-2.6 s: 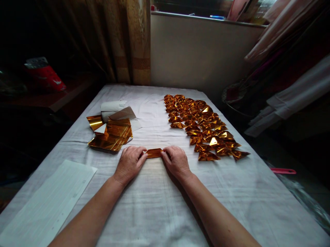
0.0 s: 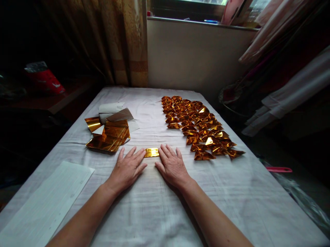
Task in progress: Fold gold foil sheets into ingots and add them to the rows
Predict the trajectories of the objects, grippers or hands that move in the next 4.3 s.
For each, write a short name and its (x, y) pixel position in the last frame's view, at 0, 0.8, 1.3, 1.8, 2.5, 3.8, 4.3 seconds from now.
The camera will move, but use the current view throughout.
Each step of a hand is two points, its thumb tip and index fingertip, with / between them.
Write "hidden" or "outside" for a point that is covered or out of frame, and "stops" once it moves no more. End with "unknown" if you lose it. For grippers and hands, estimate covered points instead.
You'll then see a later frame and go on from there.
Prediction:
left hand: (146, 164)/(148, 153) (142, 155)/(142, 155) (144, 156)/(143, 151) (145, 160)/(146, 152) (143, 157)/(144, 156) (149, 165)/(146, 163) (148, 165)/(145, 164)
right hand: (156, 161)/(157, 149) (160, 157)/(159, 157) (156, 161)/(153, 162) (150, 169)/(147, 163) (155, 167)/(151, 164) (151, 163)/(151, 163) (154, 159)/(151, 160)

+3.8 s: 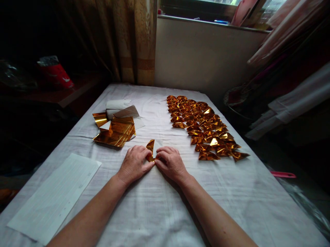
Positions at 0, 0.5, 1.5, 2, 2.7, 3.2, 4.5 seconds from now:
left hand: (154, 162)/(151, 160) (153, 162)/(150, 160) (152, 162)/(151, 159) (146, 160)/(150, 150) (147, 157)/(148, 157) (151, 157)/(157, 153) (152, 162)/(155, 155)
right hand: (156, 160)/(156, 160) (159, 156)/(156, 157) (166, 153)/(161, 148) (166, 152)/(164, 145) (164, 154)/(162, 142) (168, 157)/(159, 152) (162, 157)/(160, 156)

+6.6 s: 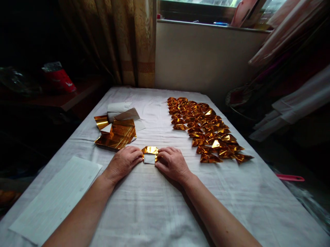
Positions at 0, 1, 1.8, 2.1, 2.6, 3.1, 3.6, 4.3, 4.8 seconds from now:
left hand: (142, 157)/(142, 157) (142, 155)/(143, 155) (143, 156)/(143, 156) (142, 153)/(142, 153) (142, 150)/(141, 151) (141, 150)/(144, 149) (141, 150)/(142, 146) (152, 161)/(154, 149) (146, 162)/(147, 150)
right hand: (156, 163)/(156, 158) (158, 157)/(157, 155) (159, 156)/(157, 157) (160, 153)/(159, 154) (160, 151)/(159, 151) (164, 150)/(161, 150) (149, 163)/(151, 149) (153, 161)/(155, 148) (154, 162)/(157, 148)

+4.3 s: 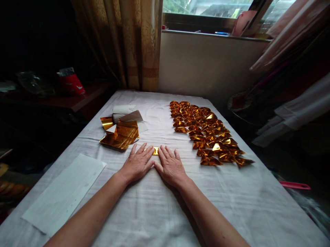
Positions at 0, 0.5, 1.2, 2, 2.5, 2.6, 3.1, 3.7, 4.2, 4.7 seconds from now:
gold foil sheet folded into an ingot: (156, 151) (154, 151) (153, 151) (155, 154) (158, 156) (159, 156) (158, 156) (160, 156) (160, 156) (159, 136)
left hand: (154, 161)/(156, 150) (148, 162)/(149, 150) (146, 158)/(150, 150) (148, 151)/(149, 150) (151, 155)/(153, 152) (155, 160)/(157, 155) (155, 165)/(160, 158) (154, 160)/(157, 157) (153, 158)/(154, 153) (154, 136)/(154, 137)
right hand: (154, 161)/(157, 149) (155, 162)/(159, 149) (155, 160)/(153, 150) (163, 152)/(162, 155) (165, 151)/(166, 153) (165, 150)/(167, 150) (157, 168)/(158, 153) (163, 157)/(164, 153) (168, 156)/(167, 153) (165, 137)/(162, 136)

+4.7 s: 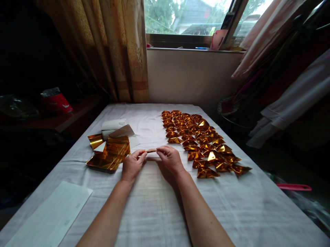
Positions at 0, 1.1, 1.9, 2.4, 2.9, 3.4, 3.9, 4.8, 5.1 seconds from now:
gold foil sheet folded into an ingot: (152, 151) (152, 145) (150, 147) (150, 148) (150, 148) (152, 149) (158, 153) (172, 146) (172, 145)
right hand: (158, 151)/(155, 150) (160, 147)/(156, 145) (159, 148)/(157, 149) (160, 148)/(157, 150) (160, 148)/(157, 150) (160, 148)/(158, 148) (166, 152)/(164, 152) (175, 149)/(174, 151) (173, 150)/(172, 151)

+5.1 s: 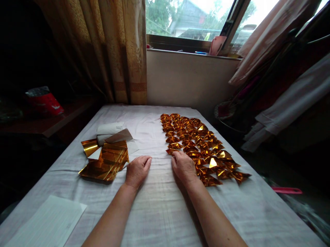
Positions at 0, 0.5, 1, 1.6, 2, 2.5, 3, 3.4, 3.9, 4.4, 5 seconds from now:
gold foil ingot: (210, 181) (210, 181) (210, 181) (210, 181) (210, 181) (204, 179) (202, 173) (202, 173) (207, 175) stops
left hand: (150, 159)/(152, 160) (150, 159)/(152, 160) (149, 159)/(152, 160) (149, 159)/(152, 160) (149, 159)/(151, 160) (150, 159)/(152, 160) (149, 159)/(152, 160) (150, 159)/(152, 160) (148, 162)/(150, 163) (116, 168)/(110, 163) (113, 166)/(114, 165)
right hand: (174, 157)/(173, 158) (173, 155)/(172, 156) (172, 153)/(172, 153) (171, 151)/(171, 152) (168, 159)/(167, 160) (197, 174)/(203, 160) (193, 168)/(197, 156) (192, 167)/(193, 157) (157, 162)/(154, 158) (158, 162)/(154, 161) (158, 162)/(154, 161)

